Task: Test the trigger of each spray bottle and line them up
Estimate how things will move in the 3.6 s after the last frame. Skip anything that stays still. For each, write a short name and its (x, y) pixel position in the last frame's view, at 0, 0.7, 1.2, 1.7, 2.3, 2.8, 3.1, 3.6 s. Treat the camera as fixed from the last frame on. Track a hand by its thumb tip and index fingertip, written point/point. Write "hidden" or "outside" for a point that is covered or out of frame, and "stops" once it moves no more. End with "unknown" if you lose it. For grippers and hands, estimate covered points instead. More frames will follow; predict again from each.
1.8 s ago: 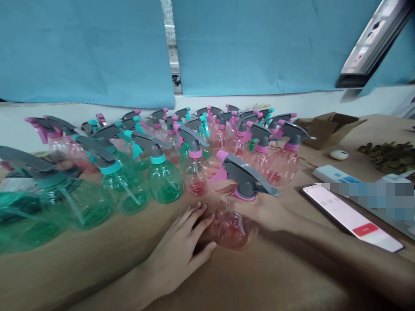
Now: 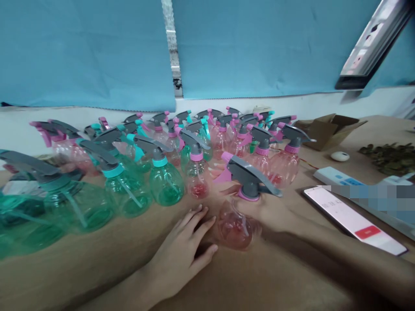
pink spray bottle with grey trigger head: (239, 213) (244, 214) (247, 214) (231, 176) (227, 165) (231, 161) stops
left hand: (214, 248)/(215, 222) (213, 247)/(214, 221) (213, 245)/(214, 219) (213, 245)/(213, 220) (212, 244)/(214, 220) (212, 243)/(214, 219) (212, 238)/(213, 216) (217, 230)/(217, 213)

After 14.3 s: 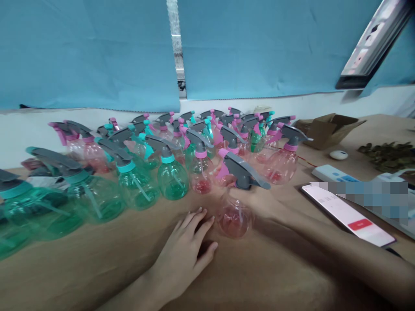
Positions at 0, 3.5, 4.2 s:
pink spray bottle with grey trigger head: (237, 206) hidden (259, 211)

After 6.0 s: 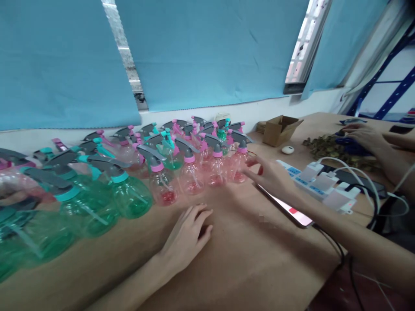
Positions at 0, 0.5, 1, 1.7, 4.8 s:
pink spray bottle with grey trigger head: (241, 161) (241, 161) (253, 161) (197, 234) (179, 228)
left hand: (209, 226)/(214, 214) (213, 232)/(219, 221) (212, 238)/(219, 226) (198, 263)/(185, 226) (173, 262)/(170, 235)
right hand: (243, 170)/(246, 165) (241, 169)/(244, 151) (249, 171)/(254, 154) (191, 255)/(194, 213) (153, 223)/(161, 217)

